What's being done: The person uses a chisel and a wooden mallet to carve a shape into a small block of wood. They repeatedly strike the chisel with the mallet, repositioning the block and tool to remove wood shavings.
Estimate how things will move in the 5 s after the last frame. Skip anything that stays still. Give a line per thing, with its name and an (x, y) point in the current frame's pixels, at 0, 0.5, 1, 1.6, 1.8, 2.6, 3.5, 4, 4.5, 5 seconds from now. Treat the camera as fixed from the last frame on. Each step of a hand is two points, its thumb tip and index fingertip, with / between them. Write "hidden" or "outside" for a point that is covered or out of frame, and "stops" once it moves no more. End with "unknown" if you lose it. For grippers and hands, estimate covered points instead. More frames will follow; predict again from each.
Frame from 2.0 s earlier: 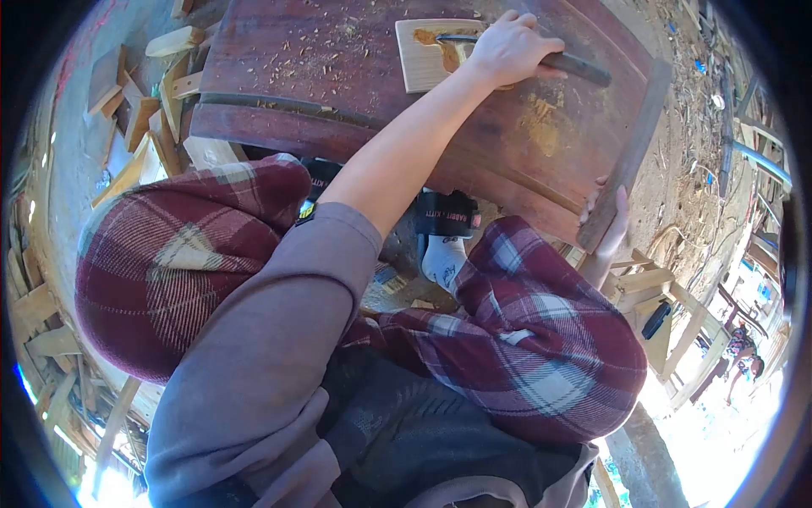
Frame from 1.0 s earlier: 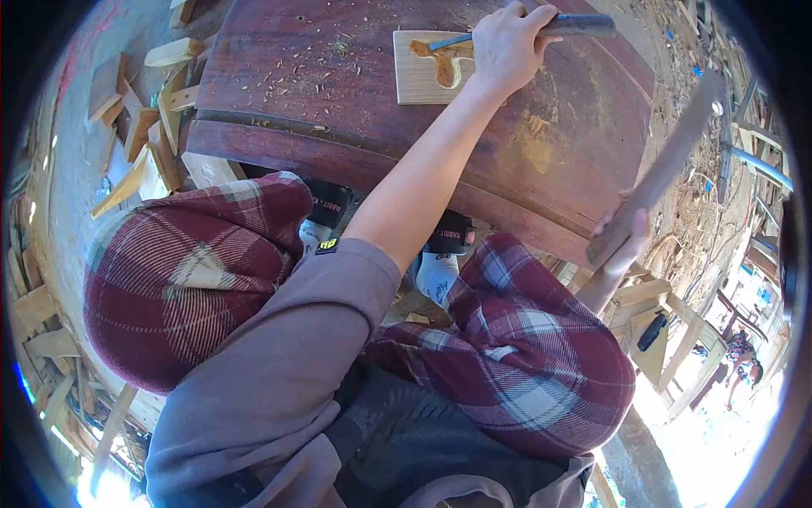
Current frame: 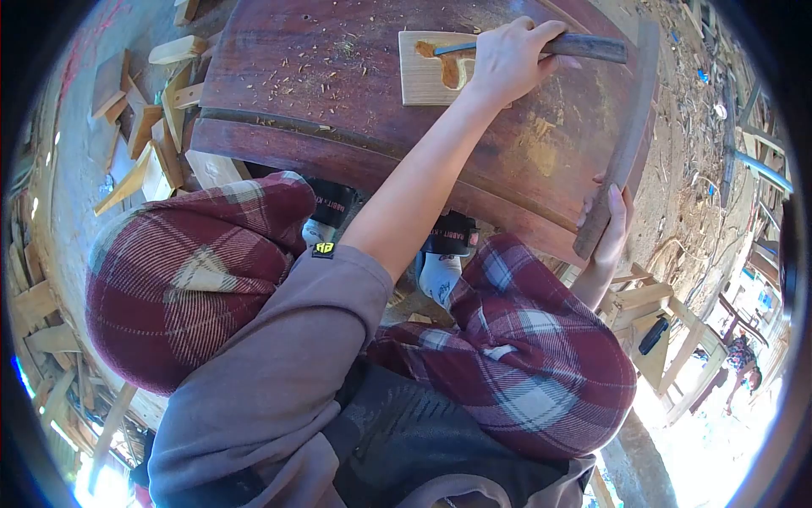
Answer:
dark-handled steel chisel: (538, 43) (529, 45) (522, 45) (508, 45) (512, 42) outside outside (585, 76) (564, 65) (583, 98)
long wooden stick mallet: (629, 144) (648, 155) (605, 112) (654, 146) (633, 158) (530, 205) (561, 177) (623, 196) (621, 194) (690, 250)
small carved wooden block: (447, 67) (447, 67) (447, 67) (447, 67) (447, 67) (450, 78) (476, 71) (468, 72) stops
left hand: (573, 63)/(559, 36) (570, 65)/(547, 39) (565, 59)/(543, 40) (555, 48)/(524, 33) (560, 53)/(528, 33) outside outside (606, 84)/(592, 73) (579, 63)/(565, 57) (593, 107)/(587, 91)
right hand: (617, 185)/(601, 176) (624, 186)/(609, 177) (589, 154)/(584, 158) (632, 164)/(610, 158) (621, 188)/(599, 177) (571, 268)/(541, 250) (581, 233)/(558, 222) (626, 255)/(598, 235) (623, 254)/(596, 234) (649, 285)/(637, 237)

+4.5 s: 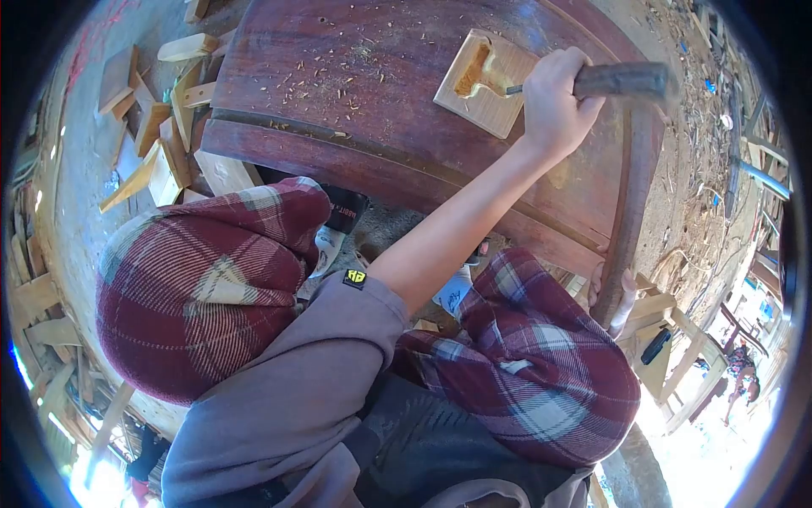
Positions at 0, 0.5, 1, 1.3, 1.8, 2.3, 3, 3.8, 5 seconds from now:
dark-handled steel chisel: (585, 83) (600, 115) (601, 111) (602, 112) (606, 97) (601, 110) (595, 127) (591, 123) (584, 121)
long wooden stick mallet: (632, 210) (696, 267) (657, 220) (649, 217) (675, 250) (683, 246) (652, 224) (670, 281) (633, 209)
left hand: (599, 82)/(586, 75) (609, 124)/(604, 109) (609, 117)/(604, 104) (605, 120)/(602, 107) (617, 109)/(608, 95) (612, 121)/(605, 104) (603, 135)/(601, 121) (600, 136)/(598, 119) (589, 130)/(588, 117)
right hand: (632, 269)/(605, 247) (656, 301)/(645, 253) (632, 274)/(620, 246) (618, 264)/(611, 243) (647, 279)/(637, 252) (652, 282)/(640, 250) (592, 263)/(579, 240) (605, 270)/(612, 257) (593, 276)/(604, 262)

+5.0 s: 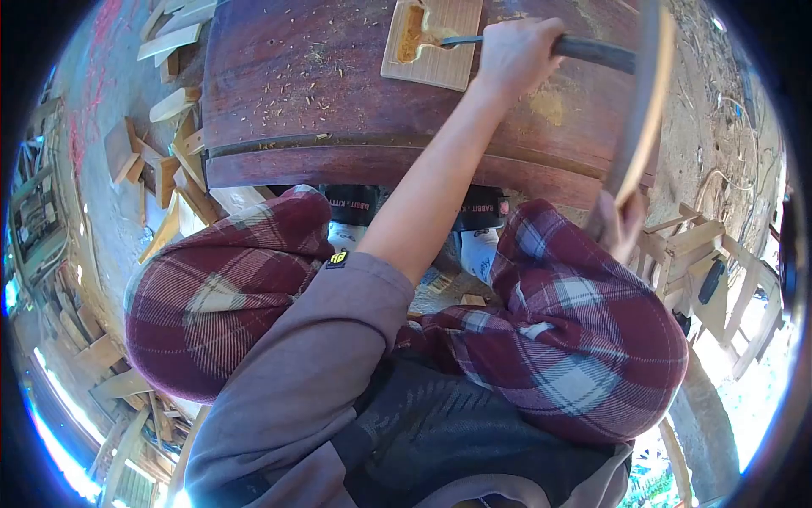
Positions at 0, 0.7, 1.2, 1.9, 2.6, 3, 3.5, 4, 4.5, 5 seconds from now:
dark-handled steel chisel: (556, 44) (558, 41) (553, 39) (551, 43) (556, 19) (548, 20) (526, 12) (546, 23) (549, 34) (546, 47)
long wooden stick mallet: (643, 127) (687, 157) (642, 133) (636, 125) (669, 136) (661, 128) (660, 127) (707, 179) (693, 145) (689, 147)
left hand: (565, 53)/(557, 39) (564, 43)/(555, 29) (562, 50)/(555, 34) (559, 54)/(556, 35) (575, 31)/(561, 12) (568, 28)/(548, 12) (548, 18)/(526, 7) (562, 33)/(547, 17) (560, 45)/(550, 23) (555, 59)/(550, 39)
right hand: (618, 212)/(630, 194) (653, 209)/(643, 183) (614, 199)/(617, 180) (597, 201)/(618, 183) (637, 200)/(626, 179) (628, 206)/(614, 184) (624, 208)/(618, 183) (634, 208)/(645, 178) (638, 221)/(636, 184) (638, 225)/(628, 186)

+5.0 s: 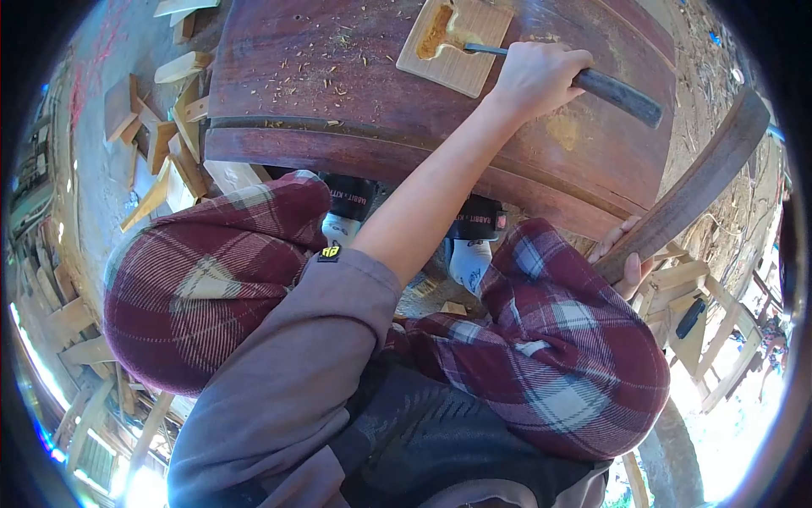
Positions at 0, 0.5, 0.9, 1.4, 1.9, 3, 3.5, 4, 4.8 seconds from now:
dark-handled steel chisel: (575, 75) (570, 73) (564, 56) outside outside (608, 108) (575, 95) (586, 116) (583, 129)
long wooden stick mallet: (694, 193) (680, 193) (681, 196) (508, 192) (571, 175) (599, 147) (587, 166) (583, 154) (591, 192)
small carved wooden block: (454, 43) (454, 43) (454, 43) (454, 43) (481, 35) (500, 34) (494, 39) (494, 39) (508, 48)
left hand: (581, 88)/(580, 68) (576, 86)/(578, 66) (576, 68)/(569, 49) outside outside (619, 123)/(617, 103) (575, 106)/(586, 93) (589, 126)/(599, 113) (585, 140)/(592, 129)
right hand: (635, 258)/(629, 220) (632, 242)/(628, 219) (636, 236)/(627, 215) (563, 258)/(544, 233) (599, 246)/(579, 235) (612, 211)/(591, 194) (599, 240)/(583, 218) (596, 199)/(571, 194) (608, 254)/(583, 248)

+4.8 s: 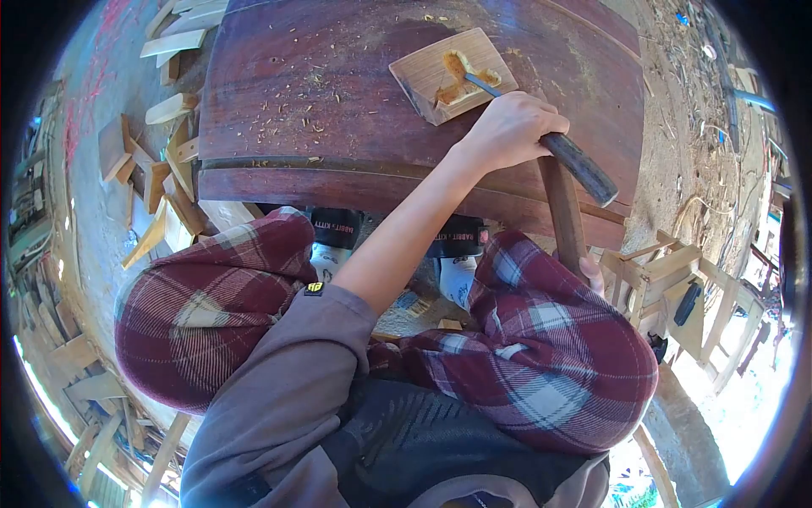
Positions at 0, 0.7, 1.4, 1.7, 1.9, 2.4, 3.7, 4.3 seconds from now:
dark-handled steel chisel: (546, 137) (550, 104) (547, 95) (537, 89) (529, 80) (523, 70) (490, 61) (500, 58)
long wooden stick mallet: (562, 197) (561, 165) (634, 208) (641, 218) (616, 189) (638, 213) (616, 165) (641, 175)
small carved wooden block: (453, 76) (453, 64) (396, 56) stops
left hand: (549, 148)/(554, 136) (567, 123)/(557, 102) (583, 136)/(551, 96) (577, 130)/(542, 93) (573, 118)/(531, 83) (569, 108)/(527, 72) (515, 82)/(514, 53) (514, 73)/(525, 44)
right hand: (585, 254)/(561, 251) (592, 207)/(559, 210) (584, 243)/(586, 226) (597, 241)/(594, 226) (585, 235)/(586, 221) (576, 230)/(577, 213) (594, 223)/(577, 211) (617, 222)/(601, 205)

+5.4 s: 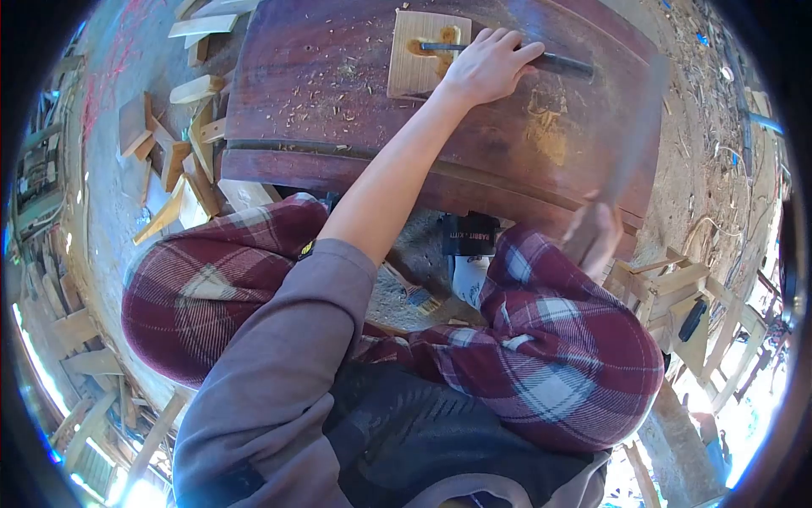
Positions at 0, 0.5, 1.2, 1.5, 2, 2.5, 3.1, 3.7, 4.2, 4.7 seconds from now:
dark-handled steel chisel: (514, 56) (526, 54) (529, 48) (514, 45) (520, 47) (526, 48) (475, 53) (479, 53) (473, 54) (481, 51)
long wooden stick mallet: (624, 165) (655, 179) (658, 171) (659, 167) (661, 162) (585, 119) (583, 129) (584, 132) (592, 133) (593, 134)
left hand: (534, 70)/(540, 48) (546, 69)/(559, 45) (553, 60)/(563, 36) (555, 58)/(558, 33) (549, 67)/(536, 43) (523, 70)/(514, 41) (509, 74)/(496, 53) (509, 70)/(495, 56) (507, 70)/(494, 54) (505, 60)/(495, 39)
right hand: (601, 203)/(592, 196) (626, 212)/(614, 203) (631, 219)/(618, 207) (639, 217)/(630, 206) (565, 157)/(552, 160) (527, 128)/(514, 133) (524, 133)/(512, 139) (574, 176)/(560, 175) (572, 174)/(562, 180) (574, 178)/(564, 181)

